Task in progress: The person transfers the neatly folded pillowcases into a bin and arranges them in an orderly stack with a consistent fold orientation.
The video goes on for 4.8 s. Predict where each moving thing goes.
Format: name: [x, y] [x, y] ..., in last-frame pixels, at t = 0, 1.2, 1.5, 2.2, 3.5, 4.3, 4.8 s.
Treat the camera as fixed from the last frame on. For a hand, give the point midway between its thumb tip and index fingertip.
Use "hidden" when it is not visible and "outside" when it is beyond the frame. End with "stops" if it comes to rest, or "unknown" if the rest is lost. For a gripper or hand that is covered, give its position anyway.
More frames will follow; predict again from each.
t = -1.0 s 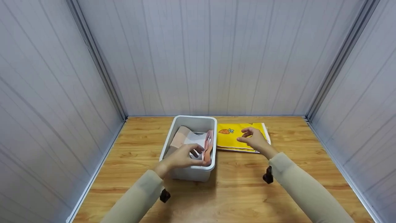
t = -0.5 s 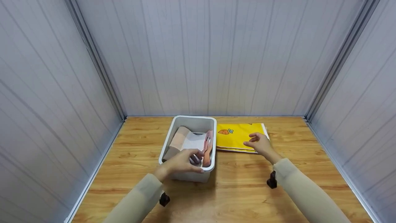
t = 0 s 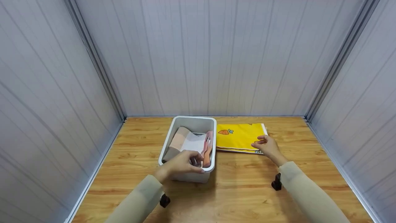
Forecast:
yellow carrot-print pillowcase: [241, 137] [241, 137] [241, 137] [241, 138] [246, 149] [248, 154] [248, 150]
right hand: [253, 140] [263, 139] [262, 138] [262, 144] [268, 149] [270, 149] [267, 140]

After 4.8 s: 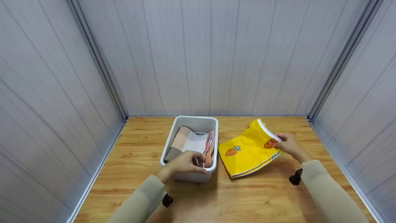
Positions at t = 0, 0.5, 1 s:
left hand: [203, 167] [203, 165] [208, 156]
right hand: [269, 141] [267, 136] [267, 132]

